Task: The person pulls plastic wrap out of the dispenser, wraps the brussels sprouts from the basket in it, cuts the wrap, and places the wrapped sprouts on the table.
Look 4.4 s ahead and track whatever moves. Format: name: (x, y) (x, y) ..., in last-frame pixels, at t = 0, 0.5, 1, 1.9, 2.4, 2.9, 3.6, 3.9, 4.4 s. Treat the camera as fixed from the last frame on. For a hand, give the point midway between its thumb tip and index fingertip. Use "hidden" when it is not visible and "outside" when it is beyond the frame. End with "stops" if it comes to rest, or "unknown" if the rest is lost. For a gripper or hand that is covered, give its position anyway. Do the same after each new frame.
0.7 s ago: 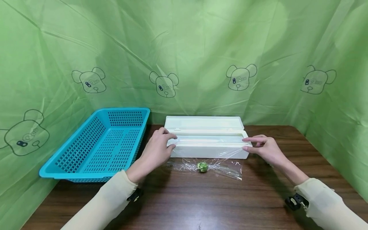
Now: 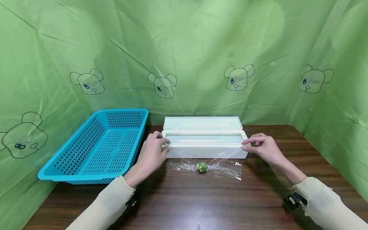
left hand: (168, 147) (167, 147) (167, 150) (166, 154) (166, 155) (166, 159) (166, 164) stops
right hand: (243, 146) (243, 146) (243, 147) (245, 153) (244, 157) (237, 163) (235, 167) (234, 167) (233, 169)

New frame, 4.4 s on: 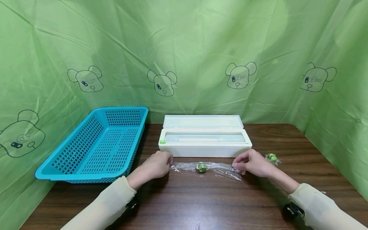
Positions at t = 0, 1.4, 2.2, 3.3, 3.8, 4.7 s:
clear plastic wrap sheet: (205, 167) (204, 167) (202, 168) (201, 172) stops
left hand: (166, 166) (197, 172) (194, 172) (194, 177) stops
right hand: (233, 168) (208, 169) (206, 170) (207, 177) stops

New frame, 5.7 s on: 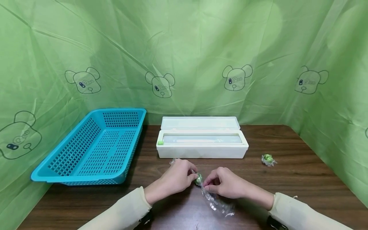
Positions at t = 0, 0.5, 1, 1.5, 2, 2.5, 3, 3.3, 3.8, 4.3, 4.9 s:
green brussels sprout: (198, 180) (200, 180) (200, 182) (200, 182) (201, 184) stops
clear plastic wrap sheet: (204, 190) (204, 193) (204, 195) (204, 195) (203, 180) (203, 176) (202, 174) (200, 175) (199, 175) stops
left hand: (197, 176) (199, 178) (201, 179) (201, 179) (202, 181) (203, 183) (203, 184) (199, 184) (200, 181) (204, 186) (202, 186)
right hand: (204, 190) (212, 204) (212, 207) (211, 212) (206, 180) (206, 176) (202, 170) (199, 170) (199, 173) (197, 171) (198, 175)

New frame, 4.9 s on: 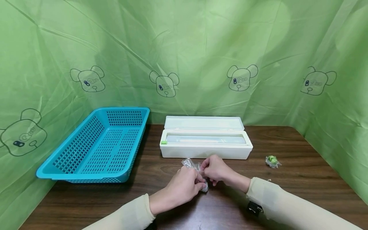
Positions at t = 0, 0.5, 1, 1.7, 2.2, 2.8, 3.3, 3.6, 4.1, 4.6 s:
clear plastic wrap sheet: (200, 174) (203, 173) (205, 173) (207, 174) (207, 177) (206, 181) (205, 187) (205, 188) (205, 189) (206, 186)
right hand: (200, 175) (202, 168) (205, 167) (206, 171) (206, 178) (205, 184) (206, 194) (206, 195) (205, 196) (207, 186)

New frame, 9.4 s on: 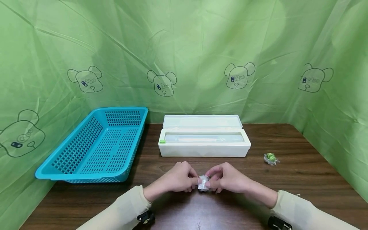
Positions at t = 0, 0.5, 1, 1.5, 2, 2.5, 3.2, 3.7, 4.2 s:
green brussels sprout: (204, 185) (204, 176) (203, 180) stops
plastic-wrapped brussels sprout: (270, 158) (270, 158) (270, 158) (270, 158) (270, 158) (270, 158) (270, 158) (269, 158) (247, 171)
left hand: (200, 186) (201, 180) (201, 182) (202, 184) (201, 183) (195, 178) (184, 171) stops
right hand: (205, 184) (207, 180) (204, 182) (203, 185) (203, 183) (219, 177) (275, 158) (271, 159) (247, 172)

